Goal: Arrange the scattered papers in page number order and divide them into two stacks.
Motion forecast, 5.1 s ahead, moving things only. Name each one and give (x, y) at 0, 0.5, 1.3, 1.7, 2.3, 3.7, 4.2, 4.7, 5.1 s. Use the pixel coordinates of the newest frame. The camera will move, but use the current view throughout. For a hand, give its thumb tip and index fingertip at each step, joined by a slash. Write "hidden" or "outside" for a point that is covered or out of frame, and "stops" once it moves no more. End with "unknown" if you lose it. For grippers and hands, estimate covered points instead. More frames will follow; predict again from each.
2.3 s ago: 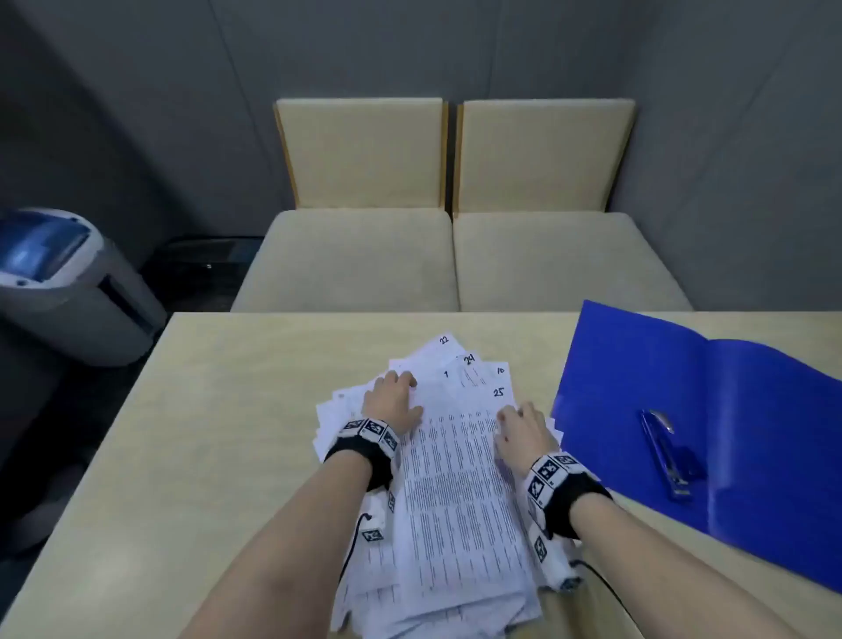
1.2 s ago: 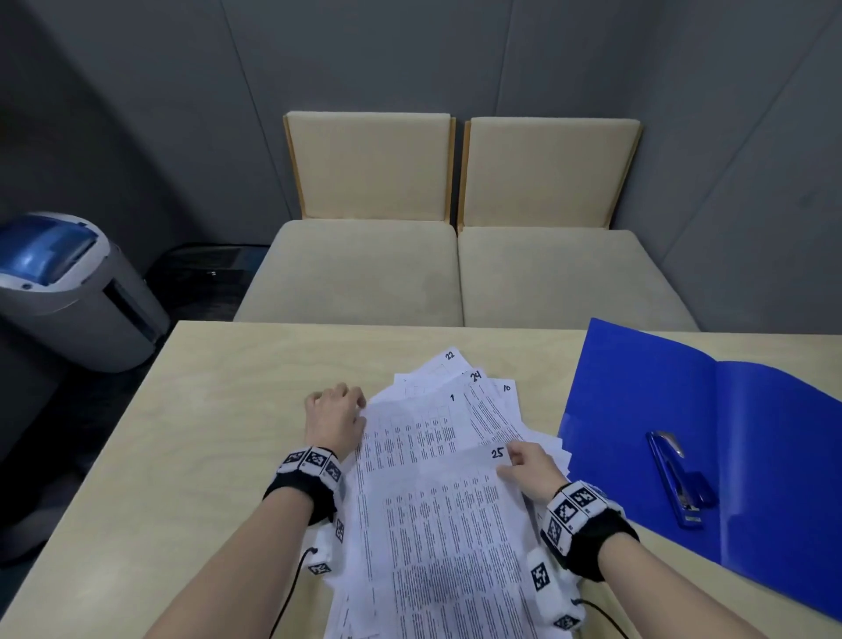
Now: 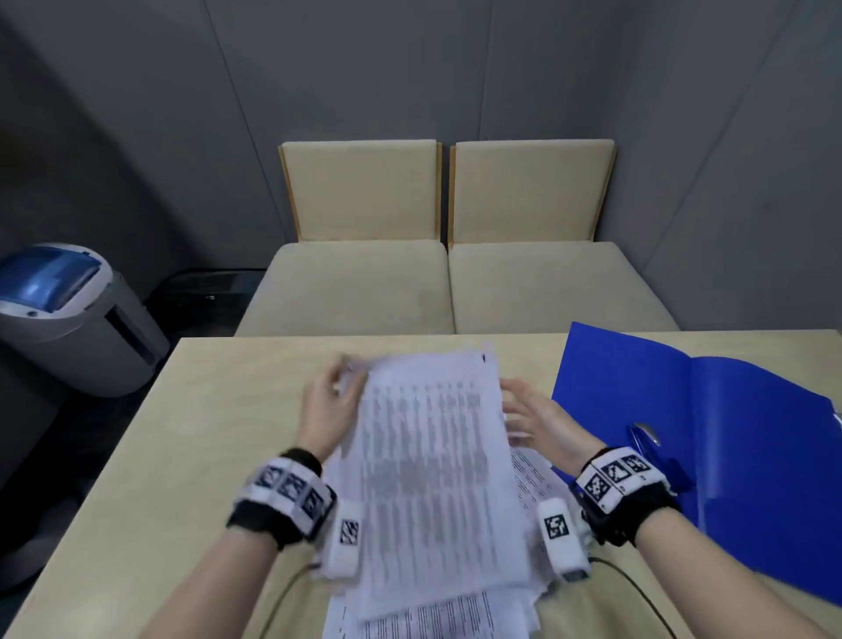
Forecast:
printed sheet numbered 25: (428, 617) (428, 617) (428, 617) (428, 617) (428, 617) (428, 617) (428, 617) (400, 546) (395, 545)
printed sheet numbered 1: (432, 477) (452, 546) (446, 554) (456, 566) (461, 547) (482, 525) (523, 555) (504, 561) (499, 566)
printed sheet numbered 3: hidden (414, 435) (420, 393) (391, 262) (428, 447) (471, 452) (515, 460) (495, 461) (486, 462)
printed sheet numbered 24: (529, 474) (529, 474) (529, 474) (529, 474) (529, 474) (472, 396) (400, 360) (400, 566) (395, 565)
left hand: (362, 369)/(362, 377) (390, 439)/(368, 423) (372, 383)/(372, 376) (306, 236)/(306, 247) (406, 443)/(392, 455) (429, 392)/(426, 398) (336, 278)/(339, 280) (405, 458)/(406, 457) (388, 454)/(391, 454)
right hand: (505, 380)/(491, 387) (498, 491)/(490, 478) (498, 495)/(484, 478) (511, 483)/(500, 478) (491, 458)/(482, 460) (533, 495)/(527, 469) (570, 494)/(554, 467) (554, 499)/(537, 474) (551, 503)/(535, 481)

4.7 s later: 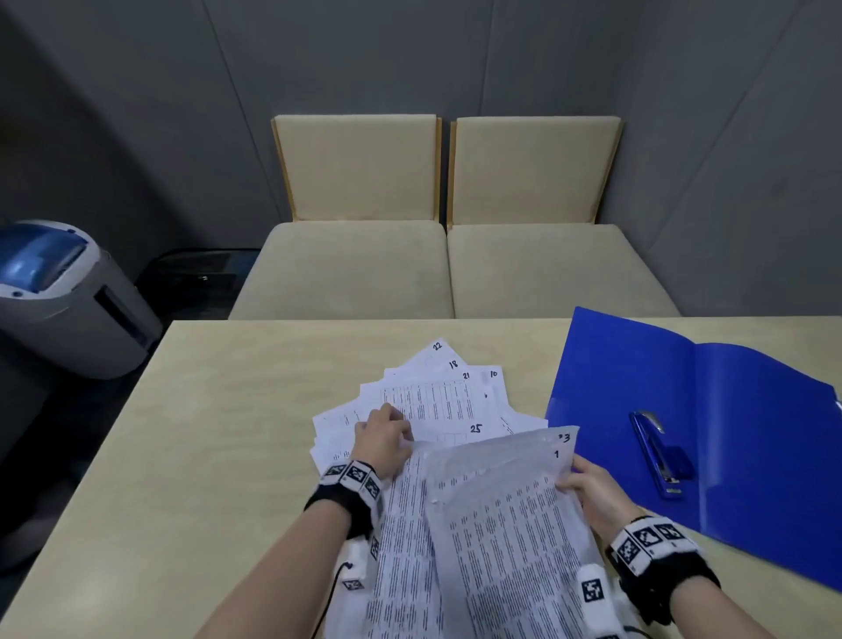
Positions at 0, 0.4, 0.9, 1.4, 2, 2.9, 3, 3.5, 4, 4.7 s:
printed sheet numbered 25: (401, 534) (396, 532) (303, 486) (229, 487) stops
printed sheet numbered 1: (510, 553) (505, 557) (462, 536) (439, 530) (576, 567) (611, 571) (611, 571) (611, 571) (635, 583) (675, 549)
printed sheet numbered 3: (500, 451) (490, 451) (430, 449) (411, 441) (570, 457) (569, 468) (569, 468) (569, 468) (604, 479) (645, 472)
printed sheet numbered 24: (401, 553) (396, 552) (311, 511) (237, 507) (236, 497) stops
blue stapler: (660, 453) (660, 453) (660, 453) (660, 453) (660, 453) (610, 409) (610, 407) (624, 403) stops
printed sheet numbered 21: (432, 398) (432, 398) (432, 398) (432, 398) (432, 398) (432, 398) (432, 398) (432, 398) (432, 398) (456, 513)
left hand: (406, 445)/(407, 444) (388, 441)/(392, 441) (255, 424)/(277, 404) (248, 403)/(255, 374) (409, 443)/(395, 375) (411, 443)/(403, 374) (411, 443)/(404, 375) (410, 442)/(404, 376) (414, 439)/(401, 368) (411, 431)/(418, 429)
right hand: (557, 487)/(539, 461) (554, 491)/(538, 468) (514, 474)/(496, 457) (499, 477)/(487, 467) (639, 499)/(631, 497) (566, 428)/(575, 403) (569, 426)/(580, 409) (624, 447)/(642, 411) (660, 533)/(669, 523) (486, 441)/(496, 433)

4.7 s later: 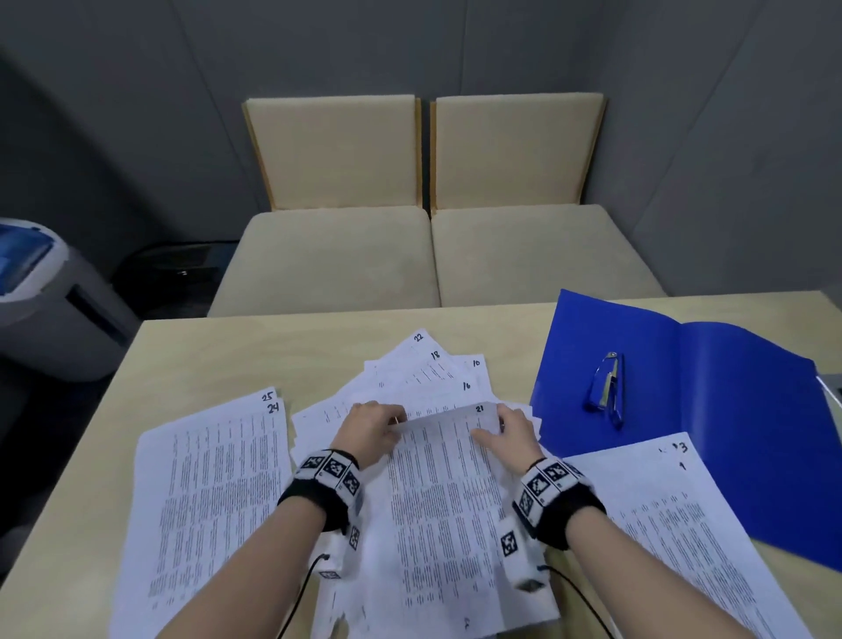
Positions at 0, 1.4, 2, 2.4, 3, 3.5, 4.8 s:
printed sheet numbered 21: (441, 507) (451, 507) (305, 521) (229, 538) (207, 533) stops
printed sheet numbered 16: (434, 395) (434, 395) (434, 395) (434, 395) (431, 493) (416, 509) (413, 524)
printed sheet numbered 17: hidden hidden hidden hidden hidden (480, 410) (434, 413)
left hand: (394, 425)/(401, 423) (380, 400)/(371, 380) (230, 454)/(234, 430) (164, 468)/(183, 451) (411, 446)/(401, 404) (368, 415)/(379, 415) (397, 415)/(389, 412)
right hand: (470, 432)/(481, 423) (506, 422)/(513, 429) (474, 444)/(478, 434) (473, 454)/(501, 423) (505, 443)/(492, 429) (475, 445)/(470, 447) (467, 455)/(471, 436)

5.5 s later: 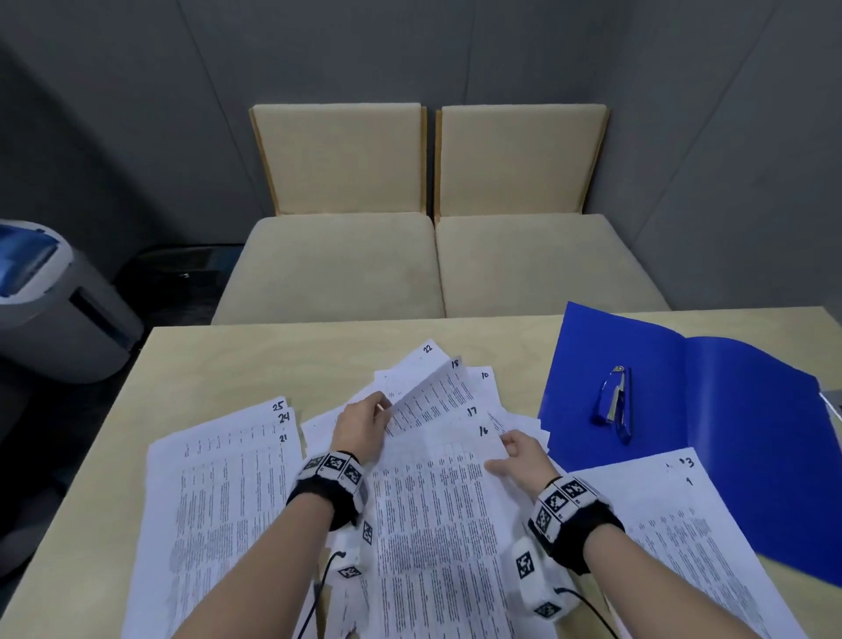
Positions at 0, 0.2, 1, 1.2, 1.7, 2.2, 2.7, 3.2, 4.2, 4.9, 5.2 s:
printed sheet numbered 16: (441, 534) (457, 531) (478, 542) (474, 547) (467, 560) (376, 529) (405, 552) (440, 562) (353, 593) outside (175, 619)
printed sheet numbered 17: (441, 428) (448, 424) (445, 450) (452, 451) (446, 449) (374, 387) (402, 419) (439, 453) (329, 428) (196, 541) (202, 530)
printed sheet numbered 18: (428, 395) (435, 395) (432, 434) (439, 431) (437, 433) (404, 354) (396, 400) (432, 433) (326, 400) (199, 513) (207, 506)
printed sheet numbered 20: hidden hidden (433, 404) (433, 404) (433, 404) (433, 404) (433, 405) (433, 405) (358, 374) (261, 474) (261, 472)
left hand: (388, 407)/(389, 414) (387, 413)/(399, 400) (386, 436)/(384, 438) (387, 448)/(378, 420) (382, 441)/(373, 420) (350, 408)/(312, 402) (375, 474)/(370, 458) (385, 444)/(376, 428) (290, 435)/(293, 405) (131, 543)/(144, 534) (191, 487)/(168, 468)
right hand: (487, 466)/(494, 443) (503, 453)/(496, 435) (519, 466)/(528, 459) (523, 475)/(526, 471) (517, 480)/(510, 473) (452, 414)/(443, 391) (481, 450)/(491, 416) (510, 482)/(509, 474) (422, 428)/(431, 433) (302, 535)/(291, 521) (336, 497)/(333, 483)

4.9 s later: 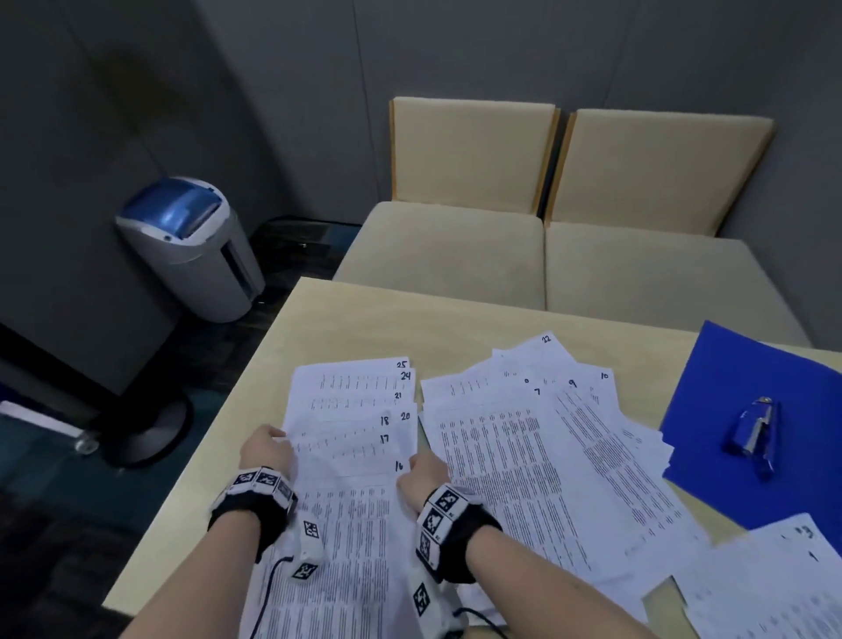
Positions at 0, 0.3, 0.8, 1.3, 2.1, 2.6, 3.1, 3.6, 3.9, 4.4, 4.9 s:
printed sheet numbered 16: (339, 553) (322, 488) stops
printed sheet numbered 7: (507, 481) (507, 481) (507, 481) (519, 498) (528, 528) (542, 517) (588, 524) (587, 499) (591, 497) (580, 507) (559, 498)
printed sheet numbered 8: (480, 387) (480, 387) (480, 387) (480, 387) (498, 412) (532, 414) (561, 421) (554, 404) (557, 398) (565, 408) (543, 403)
printed sheet numbered 9: (599, 455) (599, 455) (599, 455) (599, 455) (599, 455) (599, 455) (569, 394) (568, 379) (566, 372) (575, 380) (549, 376)
printed sheet numbered 10: (596, 385) (596, 385) (596, 385) (596, 385) (596, 385) (596, 385) (596, 385) (596, 385) (596, 385) (564, 353) (549, 345)
left hand: (276, 445)/(284, 441) (326, 411)/(310, 392) (493, 444)/(474, 398) (488, 432)/(480, 402) (478, 417)/(475, 391) (507, 413)/(506, 420) (506, 417)/(508, 413) (515, 406)/(513, 401) (515, 406)/(515, 404) (508, 372)/(510, 355) (486, 352)/(479, 352)
right hand: (414, 478)/(404, 463) (451, 452)/(448, 439) (563, 485)/(590, 465) (563, 485)/(591, 460) (572, 465)/(577, 475) (573, 450)/(578, 454) (612, 454)/(617, 460) (615, 427)/(609, 432) (609, 427)/(612, 432) (623, 442)/(626, 444) (609, 446)/(610, 440)

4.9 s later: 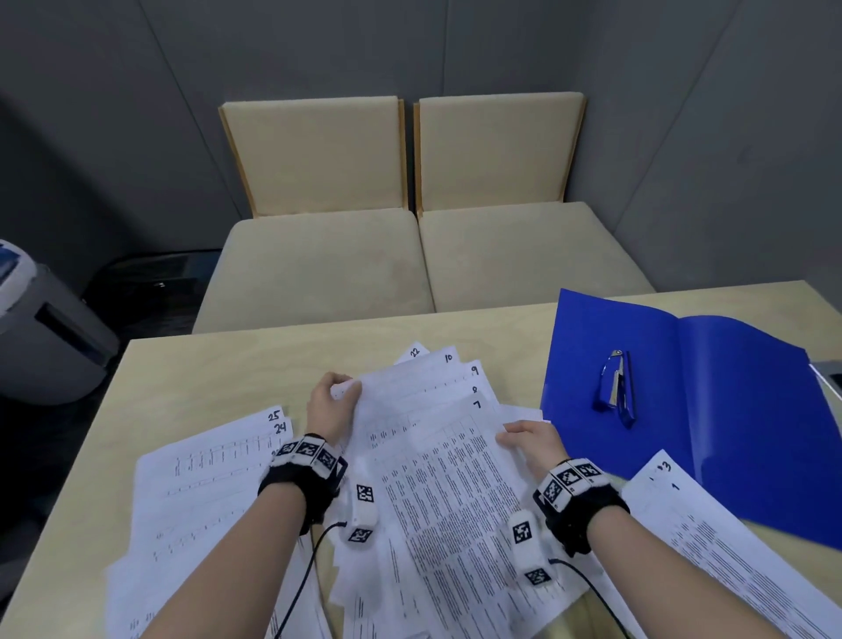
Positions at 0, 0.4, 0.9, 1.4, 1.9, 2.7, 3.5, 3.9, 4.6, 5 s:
printed sheet numbered 1: (717, 553) (717, 553) (705, 612) (695, 591) outside (693, 526) (697, 521) stops
printed sheet numbered 3: (650, 472) (650, 472) (625, 506) (637, 488) outside (651, 420) (657, 423) stops
printed sheet numbered 7: (460, 514) (443, 514) (455, 510) (508, 476) (591, 443) (635, 400) (625, 400) stops
printed sheet numbered 8: (432, 415) (425, 409) (437, 399) (471, 361) (557, 338) (621, 366) (612, 368) stops
printed sheet numbered 9: (424, 393) (419, 394) (435, 382) (468, 340) (549, 319) (610, 349) stops
printed sheet numbered 10: (401, 375) (401, 389) (438, 375) (481, 330) (557, 309) (599, 337) (581, 342) stops
printed sheet numbered 11: hidden hidden hidden hidden (443, 494) (443, 494) (443, 494) (449, 544) (456, 553) (474, 553)
left hand: (359, 381)/(352, 383) (370, 430)/(351, 422) (378, 444)/(368, 408) (418, 418)/(402, 383) (504, 394)/(486, 361) (556, 395)/(519, 368) (355, 450)/(347, 420) (377, 443)/(386, 438) (388, 448)/(390, 454) (379, 461)/(373, 461)
right hand: (499, 441)/(500, 433) (502, 445)/(504, 441) (668, 491)/(682, 468) (694, 524)/(701, 499) outside (724, 452)/(728, 436) (487, 507)/(497, 463) (479, 482)/(501, 456) (495, 461)/(501, 457) (518, 466)/(519, 462)

